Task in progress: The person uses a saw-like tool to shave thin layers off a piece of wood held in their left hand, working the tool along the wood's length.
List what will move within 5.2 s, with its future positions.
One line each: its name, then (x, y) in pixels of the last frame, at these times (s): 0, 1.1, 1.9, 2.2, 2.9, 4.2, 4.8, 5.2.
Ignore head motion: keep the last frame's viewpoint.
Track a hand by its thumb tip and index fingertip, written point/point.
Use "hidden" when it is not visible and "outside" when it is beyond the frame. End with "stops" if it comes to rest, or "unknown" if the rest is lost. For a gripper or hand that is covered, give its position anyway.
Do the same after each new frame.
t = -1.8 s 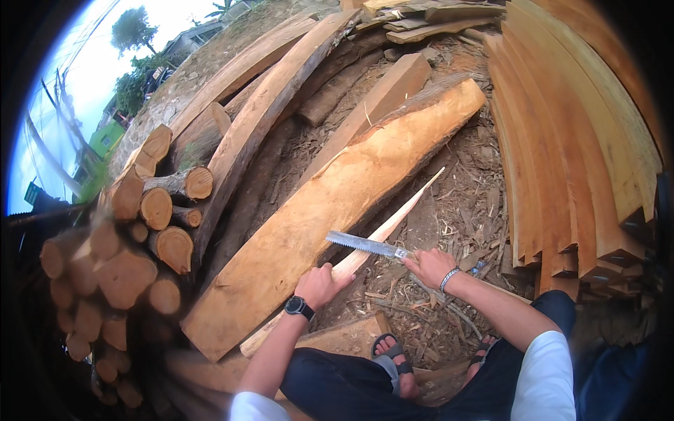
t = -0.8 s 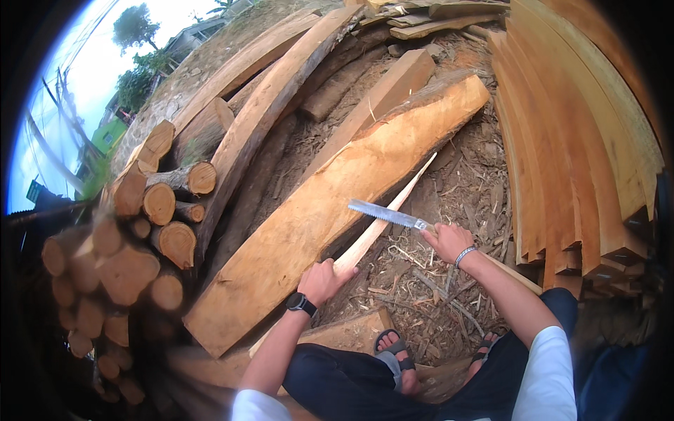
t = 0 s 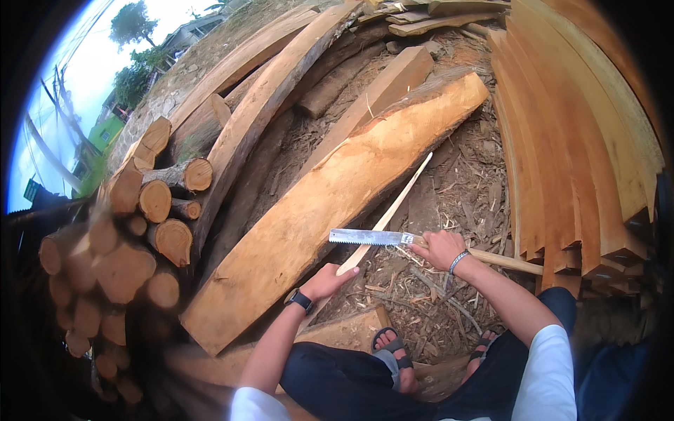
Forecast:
hand saw with long wooden handle: (415, 240) (416, 236) (419, 231) (417, 237) (419, 232) (425, 223) (415, 240) (418, 234)
right hand: (409, 248)/(428, 250) (410, 245)/(429, 248) (414, 241)/(433, 243) (416, 240)/(434, 242) (414, 240)/(432, 242) (421, 228)/(439, 235) (415, 239)/(433, 246) (416, 238)/(434, 245)

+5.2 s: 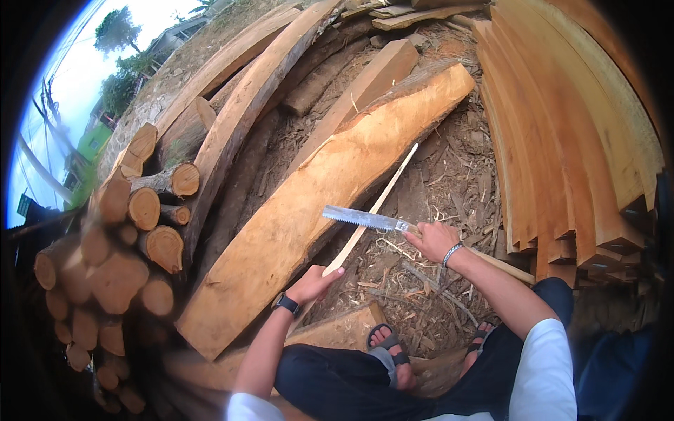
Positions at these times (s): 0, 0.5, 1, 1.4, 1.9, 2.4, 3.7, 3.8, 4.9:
hand saw with long wooden handle: (410, 228) (408, 233) (398, 243) (410, 228) (394, 252) (413, 224) (411, 224) (411, 223) (397, 253)
right hand: (408, 233)/(426, 239) (400, 241)/(421, 243) (394, 251)/(414, 248) (400, 238)/(420, 239) (394, 253)/(416, 251) (403, 234)/(424, 236) (403, 232)/(424, 235) (403, 232)/(424, 235) (392, 261)/(414, 258)

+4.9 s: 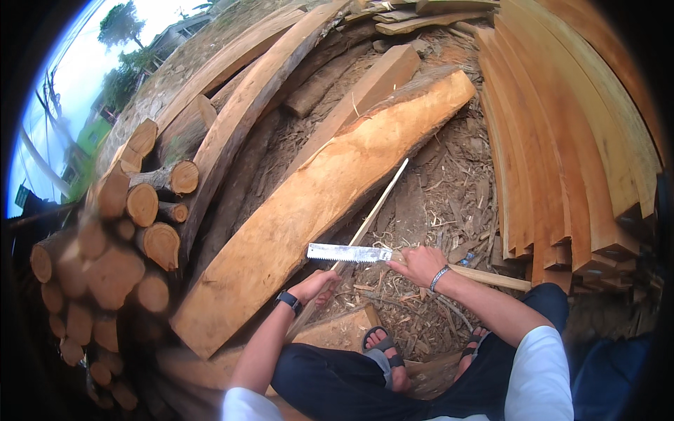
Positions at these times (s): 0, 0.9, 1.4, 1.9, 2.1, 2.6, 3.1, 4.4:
hand saw with long wooden handle: (395, 256) (399, 248) (407, 240) (421, 221) (400, 244) (425, 213) (393, 251) (406, 236)
thin tapered wooden stick: (352, 244) (348, 250) (354, 247) (358, 247) (353, 248) (360, 243) (364, 238) (355, 243)
right hand: (390, 264)/(411, 261) (395, 254)/(416, 254) (399, 245)/(420, 254) (410, 230)/(428, 242) (395, 248)/(415, 256) (417, 221)/(433, 235) (389, 256)/(411, 257) (399, 242)/(420, 249)

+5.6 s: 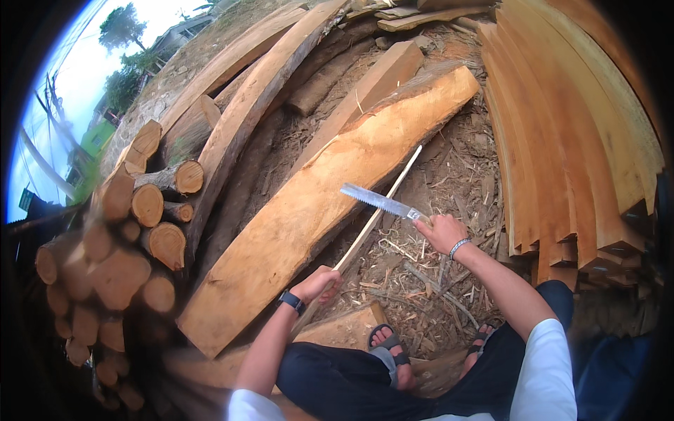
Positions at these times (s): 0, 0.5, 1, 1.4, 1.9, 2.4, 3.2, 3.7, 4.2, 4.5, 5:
hand saw with long wooden handle: (420, 218) (404, 242) (408, 231) (396, 251) (424, 213) (399, 248) (423, 212) (416, 209) (418, 208) (421, 204) (399, 239)
thin tapered wooden stick: (359, 241) (357, 246) (357, 239) (355, 237) (358, 241) (358, 249) (357, 240) (360, 224) (354, 220) (355, 224) (352, 229)
right hand: (414, 223)/(433, 234) (398, 248)/(421, 253) (401, 241)/(423, 246) (391, 258)/(414, 257) (412, 224)/(430, 236) (393, 255)/(416, 258) (416, 218)/(435, 230) (407, 217)/(434, 216) (410, 214)/(432, 225) (411, 211)/(433, 221) (393, 246)/(419, 247)

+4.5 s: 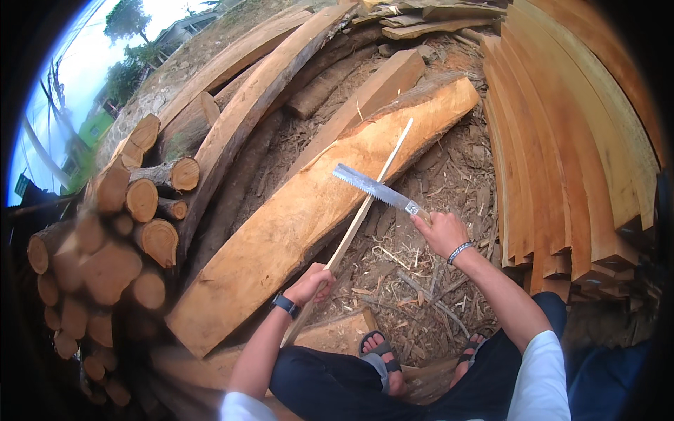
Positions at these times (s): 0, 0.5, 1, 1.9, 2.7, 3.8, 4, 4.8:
hand saw with long wooden handle: (418, 213) (395, 247) (423, 208) (451, 190) (447, 213) (450, 217) (451, 218) (450, 223)
thin tapered wooden stick: (352, 230) (349, 236) (353, 231) (394, 251) (401, 257) (402, 263) stops
left hand: (332, 279)/(328, 286) (331, 281)/(324, 286) (331, 281)/(327, 287) (355, 318)/(355, 319) (369, 290)/(363, 268) (401, 305)/(393, 262) (397, 296)/(389, 268) (398, 295)/(382, 291)
right hand: (408, 220)/(429, 230) (389, 254)/(414, 255) (419, 213)/(437, 228) (427, 212)/(428, 212) (419, 229)/(427, 228) (421, 236)/(421, 228) (423, 237)/(422, 227) (427, 237)/(422, 223)

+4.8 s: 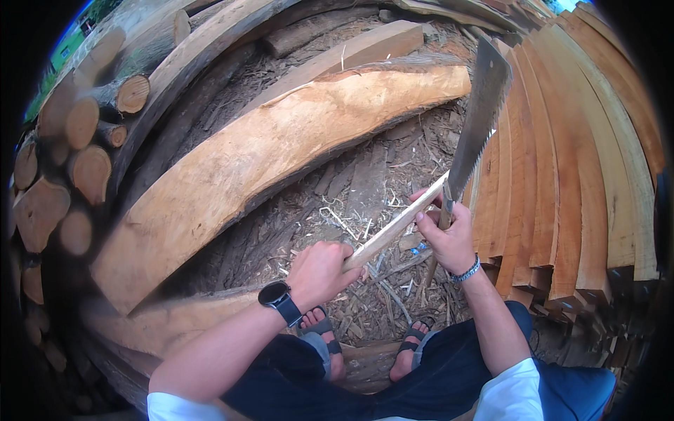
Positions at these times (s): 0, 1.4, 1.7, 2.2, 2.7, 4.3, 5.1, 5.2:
hand saw with long wooden handle: (448, 206) (438, 188) (440, 181) (402, 139) (398, 140) (200, 89) (379, 214) (376, 217)
thin tapered wooden stick: (374, 244) (370, 238) (368, 238) (331, 227) (354, 206) (214, 206) (286, 277) (289, 279)
left hand: (362, 275)/(342, 266) (302, 242)/(293, 228) (253, 224)/(242, 213) (242, 311)/(237, 298) (304, 206)/(302, 198) (231, 279)/(235, 281) (273, 294)/(271, 302) (277, 295)/(275, 303)
right hand: (416, 214)/(413, 197) (416, 196)/(414, 185) (418, 192)/(417, 183) (379, 153)/(377, 137) (384, 153)/(385, 143) (162, 142)/(175, 105) (375, 224)/(394, 220) (374, 227)/(393, 224)

